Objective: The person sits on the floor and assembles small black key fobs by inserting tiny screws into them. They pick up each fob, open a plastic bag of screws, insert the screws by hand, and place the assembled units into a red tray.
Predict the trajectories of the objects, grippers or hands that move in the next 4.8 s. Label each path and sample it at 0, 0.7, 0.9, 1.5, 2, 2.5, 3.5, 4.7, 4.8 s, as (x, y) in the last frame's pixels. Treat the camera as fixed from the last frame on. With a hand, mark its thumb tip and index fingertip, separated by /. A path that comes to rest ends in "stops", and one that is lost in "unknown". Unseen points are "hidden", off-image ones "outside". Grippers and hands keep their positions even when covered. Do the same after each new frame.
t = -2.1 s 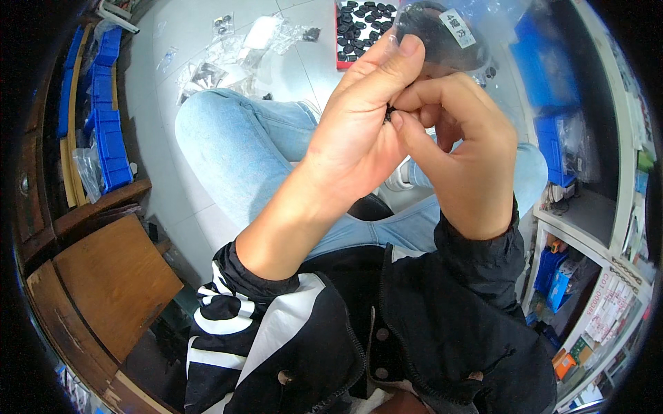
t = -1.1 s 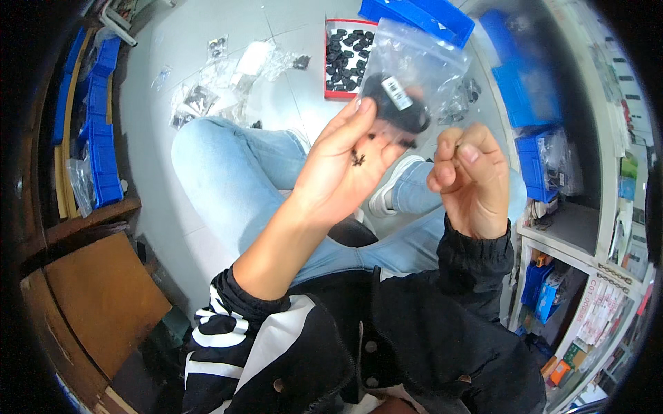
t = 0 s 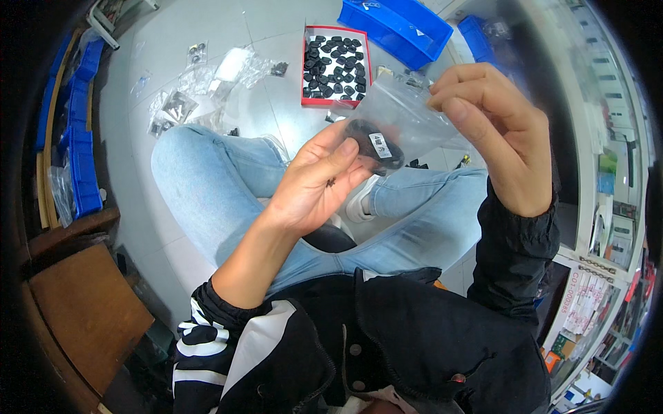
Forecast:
labeled clear zip bag of black fob parts: (396, 126) (391, 108) (386, 109) (363, 120) (375, 162) (364, 210) (364, 178) (333, 145) (333, 145)
handful of tiny black screws: (330, 182) (313, 161) (304, 159) hidden hidden hidden hidden hidden hidden
left hand: (348, 138)/(373, 118) (306, 112)/(342, 103) (309, 120)/(322, 109) (323, 107)/(337, 111) (352, 166)/(357, 159) (353, 214)/(356, 205) (303, 167)/(301, 162) (254, 86)/(267, 95) (256, 87)/(267, 94)
right hand: (450, 109)/(442, 108) (438, 108)/(437, 100) (415, 117)/(417, 116) (381, 129)/(383, 124) (384, 173)/(387, 160) (370, 220)/(371, 211) (390, 181)/(391, 177) (341, 118)/(344, 116) (340, 117)/(343, 116)

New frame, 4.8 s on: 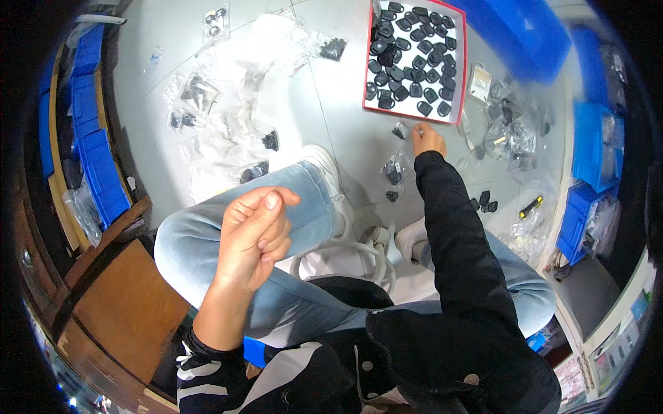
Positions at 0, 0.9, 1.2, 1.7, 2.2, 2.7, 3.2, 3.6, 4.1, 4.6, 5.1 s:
small clear bag of screws: (403, 130) (382, 239) (379, 243) (365, 236) (353, 239) (362, 233) stops
handful of tiny black screws: hidden hidden hidden hidden hidden (339, 246) (350, 247) hidden hidden hidden (350, 255)
left hand: (272, 191)/(295, 199) (372, 257)/(371, 238) (369, 247)/(368, 236) (354, 233)/(352, 228) (343, 234)/(343, 239) (334, 223)/(356, 230) (330, 219)/(358, 223) (326, 228)/(356, 223) (340, 236)/(351, 220) (343, 250)/(350, 221) (320, 228)/(354, 224)
right hand: (413, 130)/(416, 127) (380, 265)/(382, 261) (382, 258)/(387, 258) (373, 258)/(373, 257) (357, 252)/(359, 252) (367, 245)/(366, 241) (368, 248)/(370, 245) (358, 248)/(358, 243) stops

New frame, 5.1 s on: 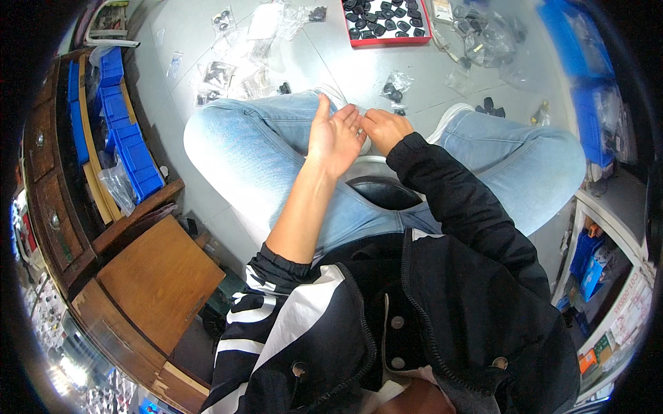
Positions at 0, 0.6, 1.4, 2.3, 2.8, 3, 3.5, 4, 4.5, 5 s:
labeled clear zip bag of black fob parts: (395, 88) (395, 88) (395, 88) (395, 88) (390, 89) (387, 95) (323, 68) stops
small clear bag of screws: (362, 114) (365, 105) (319, 49) (292, 52) stops
left hand: (322, 96)/(357, 108) (376, 116)/(368, 86) (315, 54)/(315, 55) (269, 23)/(263, 29) (372, 100)/(375, 87) (369, 90)/(379, 77) (356, 64)/(377, 52) (396, 52)/(416, 30) (426, 46)/(444, 22) (440, 30)/(450, 15)
right hand: (368, 128)/(368, 125) (386, 102)/(385, 97) (395, 114)/(391, 101) (411, 110)/(416, 109) (399, 91)/(408, 90) (393, 100)/(399, 97) (337, 72)/(337, 66) (405, 61)/(406, 59) (403, 86)/(407, 70) (399, 53)/(399, 49)

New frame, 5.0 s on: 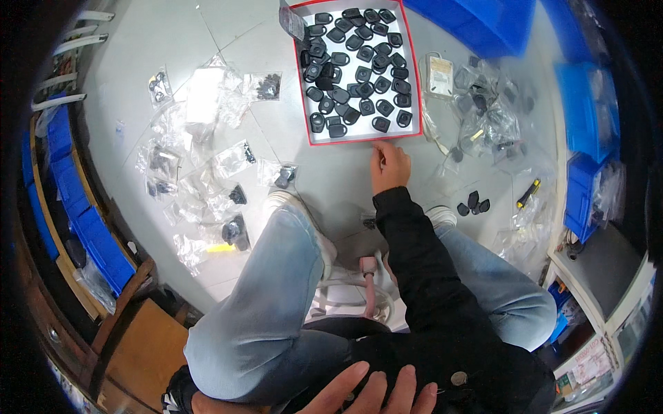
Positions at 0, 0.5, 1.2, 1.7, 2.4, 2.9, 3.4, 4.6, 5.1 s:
labeled clear zip bag of black fob parts: (280, 175) (280, 175) (280, 175) (280, 175) (285, 176) (280, 167) (278, 160) (278, 161) (283, 158)
handful of black key fob shells: hidden hidden hidden (367, 96) (376, 97) (360, 98) (364, 102) (343, 92) (344, 107)
left hand: (406, 407)/(435, 385) (387, 403)/(408, 376) (252, 184)/(248, 181) (264, 183)/(250, 175) (265, 178)/(266, 183) (267, 175)/(269, 180) (269, 169)/(270, 173) (273, 168)/(273, 170) (275, 167)/(276, 168)
right hand: (374, 153)/(376, 146) (370, 149)/(370, 145) (396, 162)/(399, 157) (368, 105)/(365, 88) (361, 88)/(366, 86) (347, 103)/(356, 102) (363, 85)/(354, 88) (341, 98)/(350, 87) (341, 96)/(332, 93)

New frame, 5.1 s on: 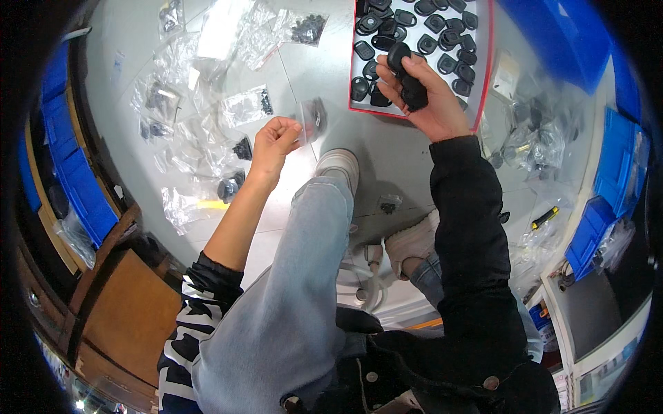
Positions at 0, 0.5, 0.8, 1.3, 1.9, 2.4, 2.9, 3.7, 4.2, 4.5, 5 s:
labeled clear zip bag of black fob parts: (313, 118) (311, 112) (300, 112) (324, 133) (328, 139) (328, 139) (323, 143) (320, 139) (326, 138) stops
handful of black key fob shells: (407, 77) (379, 100) (354, 103) (345, 146) (350, 150) (343, 149) (335, 153) (349, 153) (336, 162) (340, 191) (322, 138)
left hand: (298, 125)/(298, 127) (297, 120)/(294, 123) (286, 117)/(286, 119) (317, 146)/(311, 147) (325, 160)/(321, 159) (316, 154)/(315, 150) (312, 157)/(315, 159) (306, 147)/(315, 133) (312, 143)/(319, 131) (309, 140)/(317, 129) (306, 136)/(313, 128)
right hand: (409, 62)/(394, 54) (434, 69)/(360, 61) (425, 63)/(330, 61) (320, 143)/(324, 146) (328, 153)/(330, 153) (329, 151)/(336, 150) (325, 158)/(331, 158) (334, 154)/(331, 152) (324, 163)/(319, 156) (327, 169)/(329, 146) (339, 165)/(330, 142)

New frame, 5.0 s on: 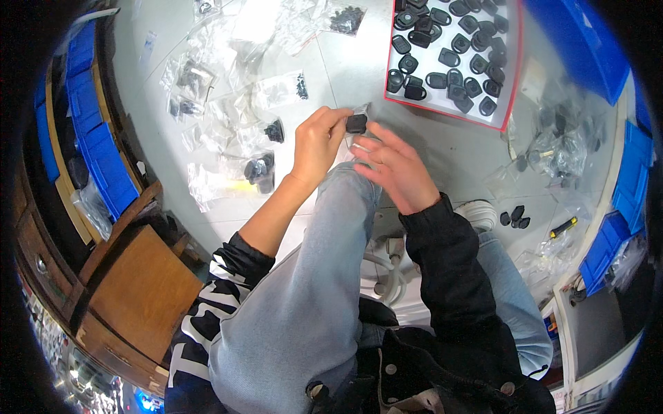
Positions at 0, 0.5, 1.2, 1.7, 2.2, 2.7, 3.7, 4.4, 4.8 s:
labeled clear zip bag of black fob parts: (356, 123) (386, 122) outside (520, 278) (413, 229) (426, 163) (377, 130) (399, 111) (389, 115)
handful of black key fob shells: (356, 124) (388, 153) hidden hidden hidden hidden hidden hidden hidden
left hand: (342, 121)/(349, 114) (372, 114)/(388, 112) unknown
right hand: (373, 150)/(364, 129) (404, 177)/(398, 123) unknown

